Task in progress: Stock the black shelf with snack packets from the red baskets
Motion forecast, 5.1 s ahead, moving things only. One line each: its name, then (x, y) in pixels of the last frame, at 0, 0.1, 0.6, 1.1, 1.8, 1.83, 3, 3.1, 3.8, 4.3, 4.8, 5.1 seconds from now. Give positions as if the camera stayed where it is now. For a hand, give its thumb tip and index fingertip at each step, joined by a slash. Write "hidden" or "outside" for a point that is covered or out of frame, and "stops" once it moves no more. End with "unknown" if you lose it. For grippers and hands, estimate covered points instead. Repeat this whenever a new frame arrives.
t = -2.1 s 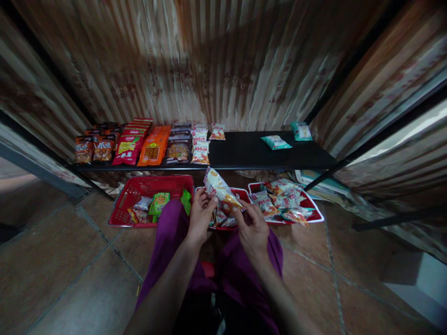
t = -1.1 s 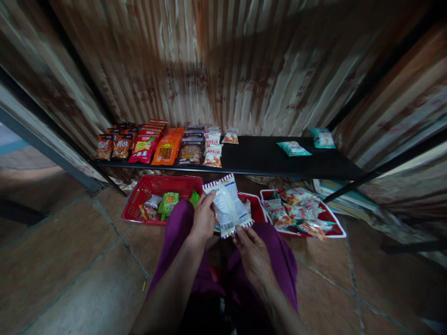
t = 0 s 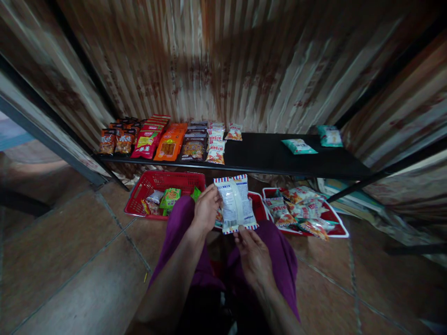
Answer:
left hand: (221, 188)/(219, 190) (222, 189)/(221, 189) (229, 197)/(230, 190) (234, 205)/(232, 192) (233, 209)/(229, 193) (232, 208)/(229, 193) (228, 213)/(228, 204) (225, 209)/(224, 199) (223, 206)/(221, 197) (227, 210)/(225, 197) (231, 212)/(234, 206) (227, 208)/(225, 204)
right hand: (238, 228)/(241, 230) (233, 230)/(236, 232) (233, 231)/(236, 231) (236, 229)/(237, 229) (235, 225)/(236, 225) (235, 225)/(236, 225) (248, 178)/(245, 179) (243, 184)/(244, 177) (243, 207)/(240, 197) (244, 213)/(239, 199) (237, 212)/(240, 201) (249, 211)/(245, 207)

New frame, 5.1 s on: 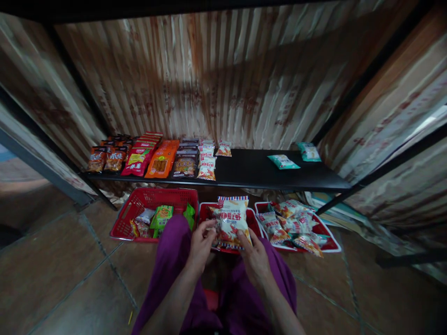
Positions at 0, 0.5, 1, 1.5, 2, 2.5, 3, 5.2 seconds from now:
white snack packet with striped edges: (233, 222) (236, 204) (239, 169) (233, 156) (227, 153) (226, 153) (226, 154) (225, 157)
left hand: (218, 228)/(216, 223) (228, 210)/(225, 206) (230, 177)/(229, 171) (231, 172)/(230, 162) (231, 171)/(228, 163) (230, 173)/(228, 164) (229, 173)/(228, 163) (236, 186)/(241, 188)
right hand: (240, 231)/(236, 226) (243, 212)/(241, 207) (243, 172)/(248, 172) (237, 161)/(241, 161) (231, 157)/(234, 156) (230, 158)/(233, 157) (230, 160)/(233, 156) (235, 207)/(232, 205)

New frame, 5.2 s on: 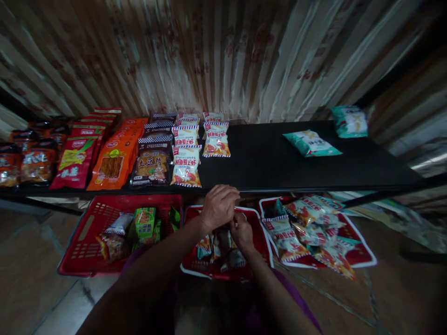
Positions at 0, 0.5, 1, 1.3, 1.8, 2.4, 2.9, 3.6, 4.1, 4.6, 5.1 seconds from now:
white snack packet with striped edges: hidden (217, 226) (230, 260) (218, 328) outside hidden outside hidden outside outside outside
left hand: (232, 198)/(241, 200) (214, 244)/(221, 242) (220, 268)/(218, 248) (205, 334)/(204, 296) outside unknown
right hand: (231, 217)/(227, 213) (227, 219)/(223, 219) (231, 233)/(228, 232) (233, 283)/(225, 263) outside/(244, 331) unknown

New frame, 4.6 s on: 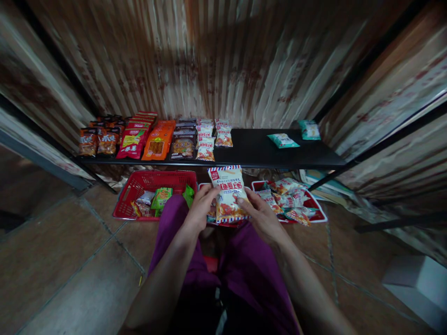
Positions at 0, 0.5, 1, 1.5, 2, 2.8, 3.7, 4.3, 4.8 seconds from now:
left hand: (223, 186)/(222, 188) (225, 191)/(223, 191) (225, 190)/(221, 191) (225, 192)/(222, 191) (229, 194)/(225, 190) (227, 197)/(224, 192) stops
right hand: (239, 199)/(236, 188) (238, 196)/(240, 192) (229, 206)/(235, 206) (247, 199)/(240, 197) (245, 202)/(247, 184) (243, 204)/(242, 186) (242, 205)/(239, 188) (242, 204)/(245, 188) (241, 203)/(248, 188)

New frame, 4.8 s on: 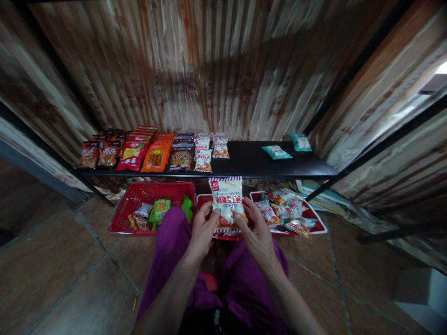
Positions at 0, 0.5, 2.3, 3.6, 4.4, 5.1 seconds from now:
white snack packet with striped edges: (227, 202) (227, 202) (221, 205) (225, 220) (229, 216) (239, 217)
left hand: (222, 209)/(220, 202) (222, 209)/(221, 203) (216, 213)/(223, 205) (216, 192)/(216, 204) (219, 195)/(223, 201) (237, 217)/(236, 206)
right hand: (237, 213)/(243, 198) (237, 213)/(242, 199) (250, 233)/(241, 204) (239, 198)/(238, 202) (246, 199)/(245, 204) (252, 198)/(251, 200)

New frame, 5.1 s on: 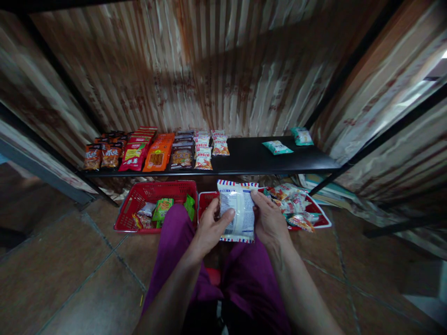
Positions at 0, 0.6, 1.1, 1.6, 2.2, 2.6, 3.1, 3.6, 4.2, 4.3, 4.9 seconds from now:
white snack packet with striped edges: (237, 211) (230, 210) (220, 205) (226, 203) (224, 199) (223, 200) (227, 205) (222, 214) (219, 211) (220, 212) (226, 215)
left hand: (234, 210)/(234, 200) (226, 205)/(224, 200) (215, 199)/(216, 198) (220, 209)/(219, 197) (223, 206)/(218, 196) (219, 207)/(216, 197) (222, 215)/(219, 202) (213, 203)/(211, 186) (205, 188)/(201, 189) (205, 189)/(202, 190) (210, 192)/(206, 195)
right hand: (249, 192)/(248, 194) (245, 193)/(241, 191) (229, 211)/(231, 193) (236, 204)/(236, 194) (234, 202)/(236, 190) (238, 203)/(239, 196) (236, 205)/(238, 190) (226, 223)/(226, 198) (242, 213)/(241, 213) (244, 212)/(244, 215) (252, 210)/(252, 214)

